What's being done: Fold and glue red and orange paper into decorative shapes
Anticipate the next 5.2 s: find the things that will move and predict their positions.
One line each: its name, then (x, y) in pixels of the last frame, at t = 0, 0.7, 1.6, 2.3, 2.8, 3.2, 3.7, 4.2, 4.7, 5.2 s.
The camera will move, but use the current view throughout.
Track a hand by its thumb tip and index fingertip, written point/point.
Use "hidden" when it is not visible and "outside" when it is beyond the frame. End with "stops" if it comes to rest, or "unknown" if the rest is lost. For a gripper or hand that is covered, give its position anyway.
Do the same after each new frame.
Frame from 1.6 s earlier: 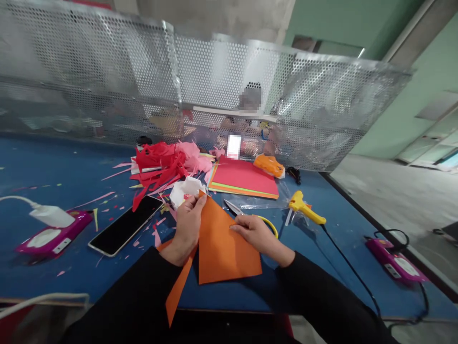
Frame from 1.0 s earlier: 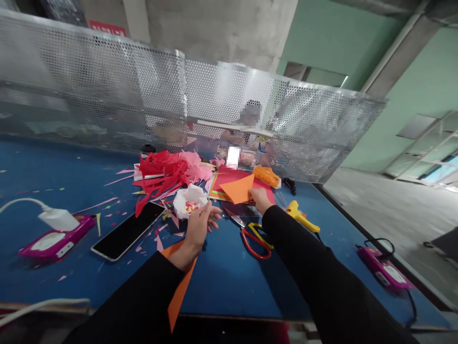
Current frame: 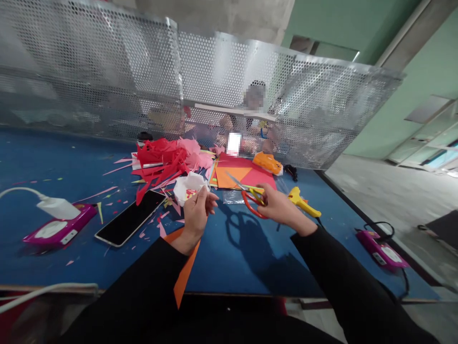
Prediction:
folded orange paper triangle: (185, 268) (192, 255) (252, 222) (245, 203) (251, 200) (242, 213) (241, 237) (240, 232) stops
scissors with red and yellow handles: (248, 192) (249, 181) stops
left hand: (209, 184)/(217, 200) (169, 175)/(197, 189) (246, 202)/(242, 200) (225, 183)/(219, 187) (238, 191)/(232, 193) (237, 197)/(233, 199) (233, 221)/(234, 219) (237, 256)/(239, 248) (235, 246)/(236, 249) (234, 243)/(231, 247)
right hand: (260, 208)/(254, 188) (205, 230)/(204, 220) (252, 197)/(257, 195) (263, 188)/(248, 203) (253, 201)/(251, 196) (270, 214)/(258, 192) (247, 245)/(234, 235) (256, 248)/(243, 244) (252, 241)/(251, 247) (249, 237)/(255, 245)

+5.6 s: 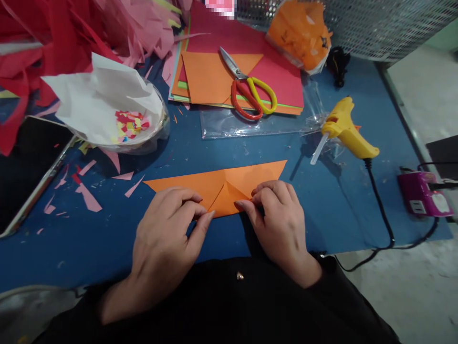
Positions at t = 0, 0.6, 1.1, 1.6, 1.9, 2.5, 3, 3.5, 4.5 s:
left hand: (211, 210)/(206, 218) (209, 207)/(202, 216) (209, 207)/(200, 220) (208, 206)/(203, 217) (208, 206)/(202, 219) (220, 222)/(235, 207) (241, 244)/(239, 211) (230, 240)/(240, 218) (226, 241)/(232, 213)
right hand: (238, 197)/(251, 207) (237, 196)/(250, 204) (239, 196)/(251, 205) (236, 195)/(250, 201) (237, 194)/(250, 200) (240, 192)/(250, 199) (254, 193)/(258, 195) (216, 264)/(222, 211) (213, 268)/(227, 208)

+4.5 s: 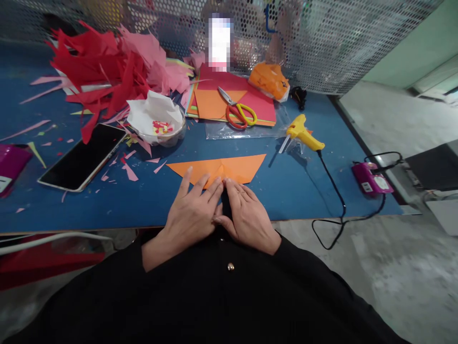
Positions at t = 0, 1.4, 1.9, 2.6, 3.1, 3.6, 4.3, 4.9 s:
folded orange paper triangle: (220, 171) (220, 179) (216, 172) (204, 159) (208, 153) (202, 149) (204, 149) (209, 150)
scissors with red and yellow handles: (237, 109) (237, 109) (237, 109) (231, 104) (234, 108) (234, 109) (244, 100) (246, 158)
left hand: (221, 201)/(226, 185) (193, 171)/(199, 160) (218, 164)/(208, 161) (211, 149)/(202, 152) (210, 142)/(206, 144) (211, 141)/(204, 144) (208, 141)/(206, 143) (207, 147)/(190, 153)
right hand: (212, 218)/(223, 182) (247, 192)/(240, 172) (231, 185)/(228, 185) (238, 117)/(235, 115) (213, 144)/(218, 142) (229, 114)/(234, 107) (233, 102)/(238, 101) (250, 165)/(251, 155)

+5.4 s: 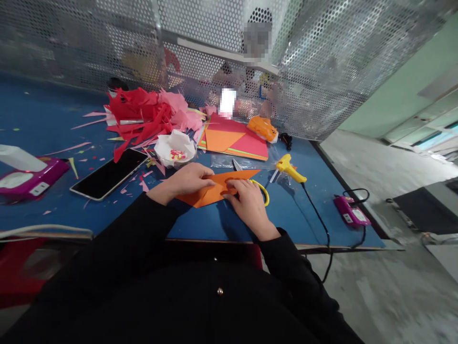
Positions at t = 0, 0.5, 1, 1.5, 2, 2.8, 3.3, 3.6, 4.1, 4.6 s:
folded orange paper triangle: (215, 188) (216, 192) (218, 192) (218, 197) (219, 143) (225, 168) (217, 159) (212, 157) (206, 150) (213, 158)
scissors with red and yellow handles: (248, 181) (248, 181) (247, 183) (249, 182) (290, 159) (251, 162) (255, 161) (250, 167) (249, 169) (243, 174)
left hand: (216, 185)/(204, 187) (211, 184)/(208, 184) (209, 198)/(203, 179) (213, 201)/(207, 193) (221, 152)/(219, 150) (232, 171)/(230, 170) (223, 163)/(219, 161) (216, 160)/(214, 156) (211, 153)/(210, 150) (215, 161)/(215, 157)
right hand: (226, 191)/(225, 186) (226, 201)/(225, 204) (253, 195)/(253, 187) (252, 192)/(252, 177) (261, 169)/(264, 153) (237, 172)/(244, 165) (243, 170)/(246, 162) (244, 178)/(244, 173) (246, 184)/(244, 177) (250, 190)/(239, 188)

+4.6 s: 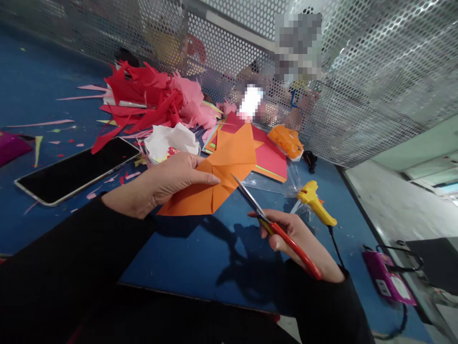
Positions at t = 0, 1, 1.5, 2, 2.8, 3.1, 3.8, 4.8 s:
scissors with red and yellow handles: (266, 220) (262, 221) (260, 221) stops
left hand: (224, 181)/(225, 173) (228, 187)/(226, 180) (227, 187)/(224, 182) (226, 190)/(223, 184) (226, 182)/(224, 174) (225, 182)/(221, 174) (228, 187)/(222, 177) (226, 188)/(222, 178)
right hand: (271, 244)/(249, 221) (260, 244)/(248, 226) (257, 244)/(254, 235) (255, 242)/(251, 234) (253, 238)/(253, 237) (253, 241)/(251, 236) (267, 262)/(247, 230) (259, 249)/(250, 238)

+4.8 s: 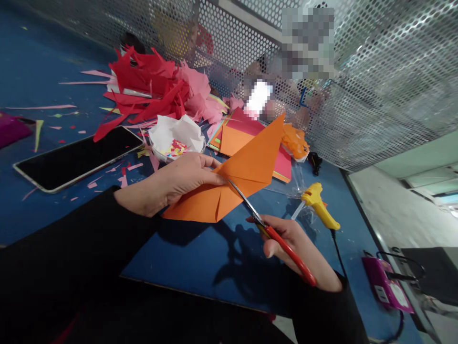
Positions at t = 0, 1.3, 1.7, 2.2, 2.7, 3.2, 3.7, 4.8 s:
folded orange paper triangle: (230, 180) (219, 166) (222, 189) (220, 231) (224, 233) (227, 229) (229, 228) (232, 225)
scissors with red and yellow handles: (260, 221) (263, 187) (265, 183) (262, 175) stops
left hand: (231, 184)/(227, 174) (221, 163)/(218, 153) (228, 185)/(228, 178) (229, 228)/(227, 221) (224, 235)/(224, 233) (230, 234)/(226, 232) (228, 224)/(222, 231) (231, 261)/(232, 233)
right hand: (264, 249)/(252, 237) (254, 188)/(257, 185) (267, 189)/(272, 183) (240, 238)/(235, 233) (241, 236)/(237, 236) (245, 230)/(242, 236) stops

